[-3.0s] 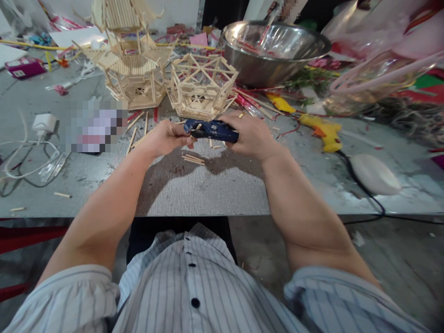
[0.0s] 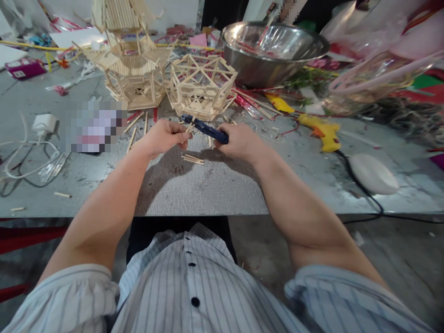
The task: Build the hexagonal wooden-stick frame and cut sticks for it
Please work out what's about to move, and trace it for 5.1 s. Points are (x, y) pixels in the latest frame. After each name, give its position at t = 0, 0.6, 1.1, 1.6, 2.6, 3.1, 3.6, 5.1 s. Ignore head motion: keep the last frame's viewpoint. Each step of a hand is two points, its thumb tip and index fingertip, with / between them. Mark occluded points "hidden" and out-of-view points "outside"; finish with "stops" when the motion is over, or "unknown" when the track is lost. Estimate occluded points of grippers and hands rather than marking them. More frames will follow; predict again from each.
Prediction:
blue cutter: (207, 130) (208, 120) (213, 127) (214, 130) (222, 137) stops
long wooden stick: hidden hidden hidden hidden hidden hidden (253, 93) (208, 135)
short wooden stick: (189, 128) (186, 125) (187, 128) (197, 152) (196, 137) (189, 129) (190, 129) (194, 147)
left hand: (193, 137)/(186, 144) (189, 134)/(184, 142) (189, 136)/(186, 137) (193, 154)/(193, 156) (192, 142)/(188, 151) (190, 135)/(188, 146) (190, 136)/(188, 145) (193, 146)/(190, 151)
right hand: (213, 144)/(213, 140) (214, 138)/(217, 136) (212, 143)/(220, 130) (213, 144)/(220, 129) (258, 96)/(252, 100) unknown

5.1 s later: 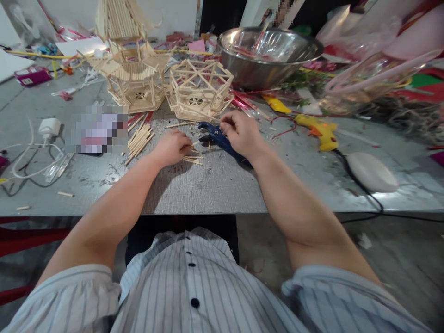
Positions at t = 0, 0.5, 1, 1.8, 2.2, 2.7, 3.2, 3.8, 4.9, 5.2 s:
long wooden stick: (207, 136) (210, 133) (208, 134) (212, 132) (211, 132) (211, 96) (218, 102) (216, 99) (220, 91) (228, 89)
short wooden stick: (194, 148) hidden hidden hidden (186, 130) (195, 134) (204, 143) (204, 143) (203, 144) (205, 135)
medium wooden stick: (181, 124) (184, 124) (173, 127) (145, 121) hidden hidden hidden hidden hidden hidden
left hand: (192, 147)/(190, 152) (174, 130)/(174, 134) (163, 133)/(166, 134) (139, 125)/(140, 128) (182, 133)/(180, 144) (201, 140)/(198, 147) (209, 150)/(210, 154) (210, 154)/(208, 156) (203, 153)/(204, 156) (206, 149)/(206, 155)
right hand: (222, 126)/(215, 120) (218, 128)/(215, 127) (218, 128)/(216, 127) (220, 127)/(217, 127) (213, 128)/(212, 133) (218, 118)/(220, 107) (201, 136)/(202, 136) (201, 134)/(201, 135) (196, 142)/(198, 141) (197, 141)/(202, 139)

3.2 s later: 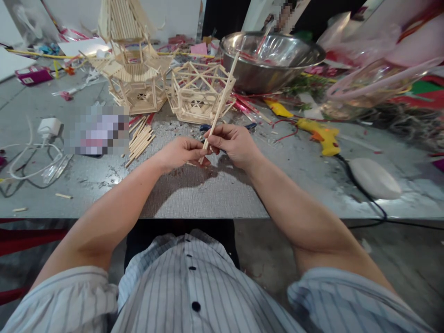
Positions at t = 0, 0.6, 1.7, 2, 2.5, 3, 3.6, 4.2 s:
blue cutter: (221, 129) (221, 129) (221, 129) (221, 129) (221, 129) (221, 129) (223, 139) (244, 107)
long wooden stick: (221, 105) (219, 102) (223, 94) (231, 92) (238, 86) (220, 88) (198, 74) (188, 61)
short wooden stick: (205, 146) (206, 146) (205, 147) (207, 138) (208, 137) (199, 137) (188, 128) (185, 122)
left hand: (211, 153)/(212, 157) (212, 157)/(209, 159) (205, 156)/(206, 159) (207, 152)/(208, 158) (209, 150)/(206, 158) (203, 143)/(201, 152) (192, 132)/(191, 140) (191, 126)/(190, 132)
right hand: (203, 138)/(204, 139) (203, 137)/(203, 137) (198, 145)/(200, 143) (199, 143)/(204, 142) (199, 142)/(205, 143) (206, 132)/(210, 136) (224, 153)/(233, 147) (244, 129)/(253, 120)

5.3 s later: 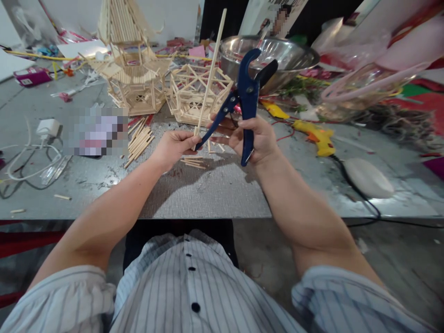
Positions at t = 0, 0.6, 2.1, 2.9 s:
blue cutter: (246, 97) (261, 93) (203, 129) (203, 134)
long wooden stick: (211, 73) (187, 65) (227, 76) (214, 93)
short wooden stick: (196, 133) (184, 124) (184, 127) (185, 131)
left hand: (205, 135)/(202, 142) (192, 127)/(191, 134) (186, 128)/(184, 133) (186, 135)/(183, 145)
right hand: (235, 123)/(224, 119) (232, 130)/(231, 118) (215, 150)/(211, 130) (211, 151)/(211, 145)

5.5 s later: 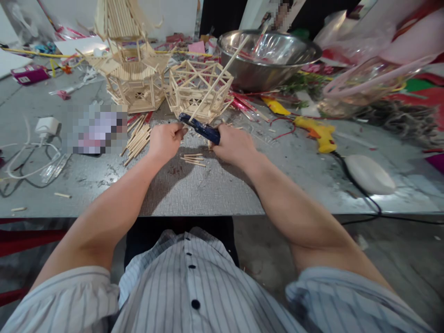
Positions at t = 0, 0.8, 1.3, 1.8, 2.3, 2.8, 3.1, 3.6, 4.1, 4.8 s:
blue cutter: (201, 129) (203, 127) (204, 127) (205, 127) (213, 121) (226, 123) stops
long wooden stick: (216, 82) (223, 77) (227, 74) (237, 81) (221, 72) (226, 95) (222, 101) (235, 109) (242, 123) (231, 132)
short wooden stick: (185, 127) (186, 123) (186, 122) (187, 123) (189, 123) (193, 131) (193, 133) (202, 138) (201, 140) (201, 154)
left hand: (184, 130)/(184, 139) (185, 127)/(184, 132) (188, 126)/(185, 138) (186, 126)/(187, 134) (192, 128)/(190, 139) (192, 137)/(189, 148) (193, 138)/(190, 149) (204, 144)/(199, 153) (204, 146)/(198, 155) (205, 160)/(193, 166)
right hand: (215, 145)/(213, 133) (215, 146)/(212, 135) (217, 146)/(209, 130) (219, 146)/(202, 123) (221, 140)/(210, 122) (221, 137)/(231, 113) (224, 126)/(231, 112) (205, 135)/(203, 130) (204, 142)/(207, 140) (202, 152)/(205, 154)

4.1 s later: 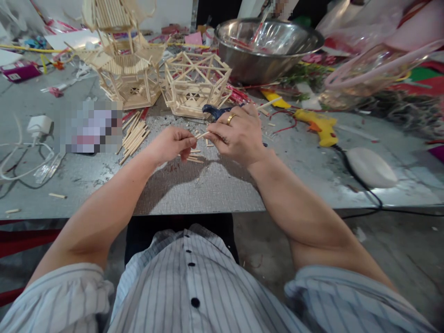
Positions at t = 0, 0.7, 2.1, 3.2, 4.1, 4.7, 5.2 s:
long wooden stick: (239, 117) (228, 127) (203, 153) (202, 146) (200, 144) (203, 100) (199, 116)
short wooden stick: (198, 136) (198, 151) (194, 128) (188, 121) (196, 143) (195, 134) (193, 139)
left hand: (201, 142)/(194, 152) (201, 157)/(190, 163) (205, 130)/(200, 137) (199, 122)/(197, 130) (191, 145)/(188, 154) (202, 140)/(196, 142) (196, 145)/(192, 148)
right hand: (201, 138)/(204, 136) (198, 148)/(203, 151) (196, 134)/(189, 130) (186, 141)/(191, 148) (200, 143)/(202, 150) (193, 136)/(193, 137) (191, 139)/(191, 142)

